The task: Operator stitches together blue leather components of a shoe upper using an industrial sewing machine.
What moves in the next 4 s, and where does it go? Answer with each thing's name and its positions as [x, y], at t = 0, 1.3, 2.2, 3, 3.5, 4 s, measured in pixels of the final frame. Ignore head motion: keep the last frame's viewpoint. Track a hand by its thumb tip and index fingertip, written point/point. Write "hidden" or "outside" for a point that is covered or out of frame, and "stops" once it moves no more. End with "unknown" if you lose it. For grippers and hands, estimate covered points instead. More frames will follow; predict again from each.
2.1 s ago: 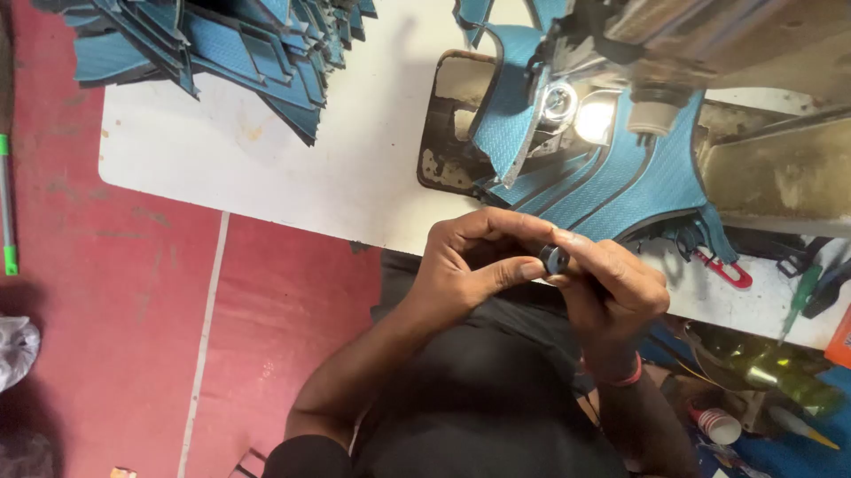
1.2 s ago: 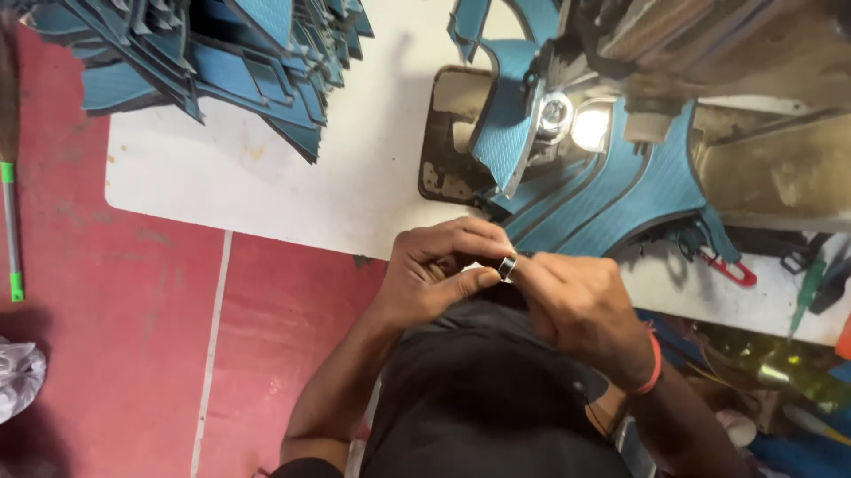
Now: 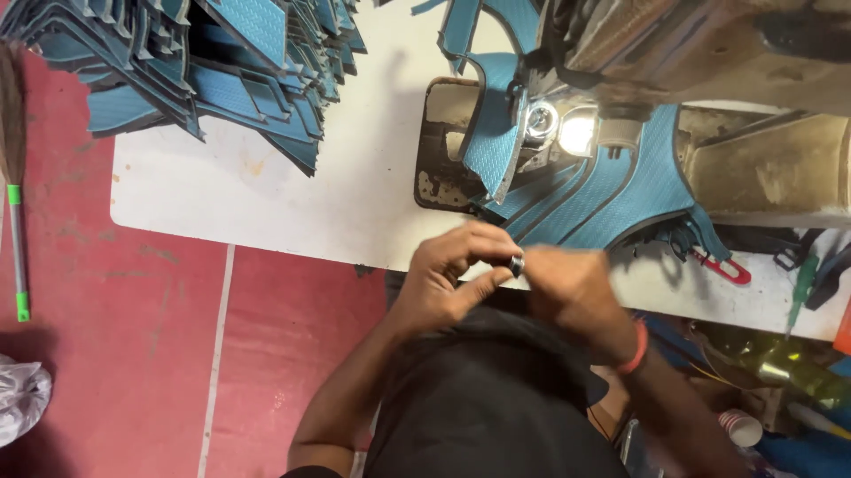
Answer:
small metal bobbin: [516, 264] [516, 231] hidden [517, 123] stops
left hand: [506, 277]/[514, 255] [492, 253]/[492, 240] [505, 168]/[515, 125] [494, 184]/[490, 149] [496, 169]/[511, 129] [443, 163]/[420, 119]
right hand: [536, 260]/[529, 256] [517, 244]/[511, 225] [558, 133]/[536, 129] [536, 121]/[537, 118] [572, 75]/[572, 46] [492, 82]/[484, 70]

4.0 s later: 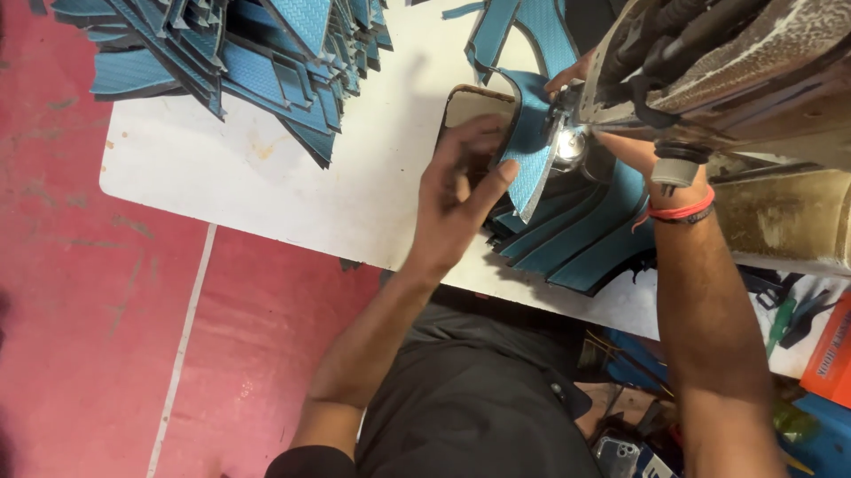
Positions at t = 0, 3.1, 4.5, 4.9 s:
blue shoe upper piece: [529, 139] [547, 117] [542, 110] [541, 109]
left hand: [511, 169]/[493, 122] [545, 152]/[551, 105] [541, 149]/[549, 98] [540, 146]/[522, 38]

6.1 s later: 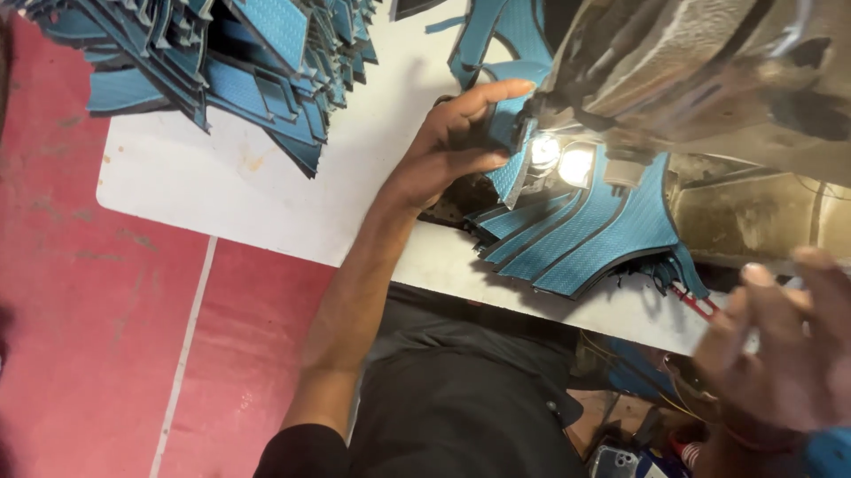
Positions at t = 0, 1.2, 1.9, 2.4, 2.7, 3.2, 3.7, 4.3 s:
blue shoe upper piece: [508, 119] [511, 108] [515, 88] [518, 74] [518, 65] [517, 70] [528, 64] [531, 60]
left hand: [505, 163]/[525, 85] [504, 154]/[523, 82] [509, 134]/[521, 57] [518, 120]/[526, 39] [521, 113]/[520, 34] [519, 115]/[521, 38] [515, 109]/[536, 44] [520, 100]/[533, 63]
right hand: [747, 299]/[736, 293] [740, 323]/[733, 308] [721, 318]/[724, 298] [755, 319]/[753, 294] unknown

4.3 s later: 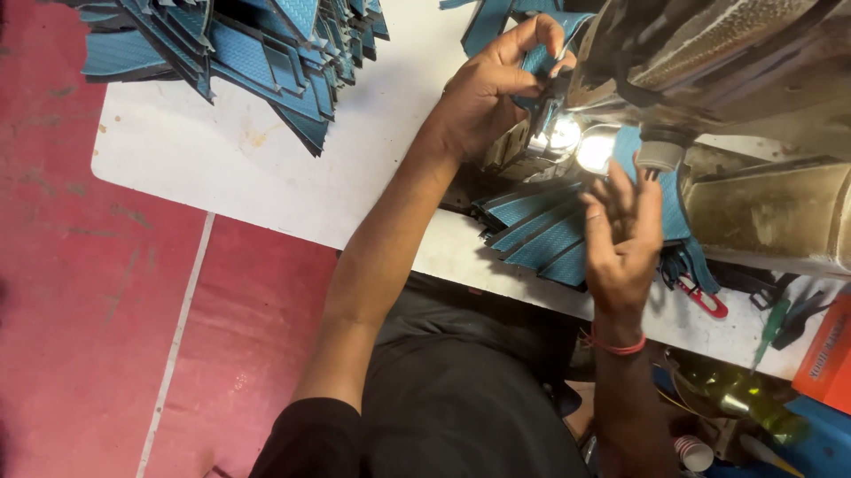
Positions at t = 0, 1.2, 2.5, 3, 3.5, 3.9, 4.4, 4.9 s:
blue shoe upper piece: [552, 46] [542, 57] [542, 57] [542, 57] [542, 57] [542, 57] [564, 24] [509, 37]
blue shoe upper piece: [665, 219] [670, 209] [548, 254] [505, 231] [509, 222] [506, 214] [511, 206] [522, 201]
left hand: [540, 88]/[557, 49] [623, 248]/[612, 193] [543, 225]/[534, 178] [521, 163]/[521, 126] [528, 143]/[527, 106] [524, 142]/[523, 102] outside [508, 163]/[486, 105]
right hand: [599, 205]/[622, 164] [714, 201]/[727, 177] [547, 227]/[546, 236] [541, 196]/[543, 203] unknown

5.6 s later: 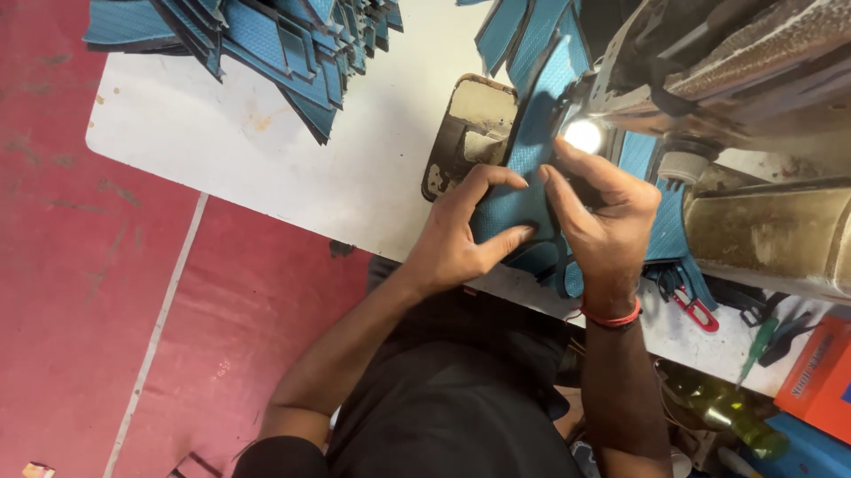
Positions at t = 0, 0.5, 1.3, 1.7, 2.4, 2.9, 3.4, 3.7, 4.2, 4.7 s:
blue shoe upper piece: [516, 206] [512, 165] [529, 89] [532, 66] [501, 111] [529, 109] [524, 111] [523, 104] [513, 107] [532, 76]
left hand: [528, 232]/[514, 174] [523, 198]/[512, 177] [536, 137]/[545, 101] [539, 117]/[550, 79] [542, 143]/[529, 120] [540, 127]/[563, 86] [535, 135]/[549, 96] [543, 126]/[553, 89] [528, 154]/[522, 113] [528, 184]/[525, 133]
right hand: [545, 169]/[559, 138] [543, 170]/[558, 141] [543, 180]/[546, 142] [547, 167]/[545, 132] [757, 244]/[776, 217] [798, 305]/outside [831, 328]/outside [614, 209]/[628, 184] [549, 157]/[562, 126] [548, 152]/[560, 128]

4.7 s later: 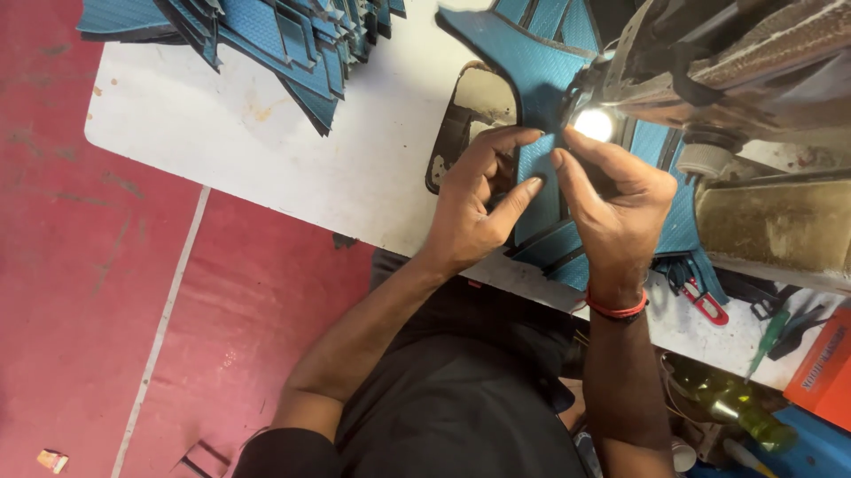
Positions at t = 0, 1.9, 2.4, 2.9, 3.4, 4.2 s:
blue shoe upper piece: [543, 73] [550, 35] [552, 33] [622, 132] [515, 181] [530, 142]
left hand: [536, 185]/[534, 133] [567, 103]/[567, 48] [572, 99]/[571, 49] [577, 40]/[582, 0] [533, 163]/[532, 111] [523, 154]/[521, 93]

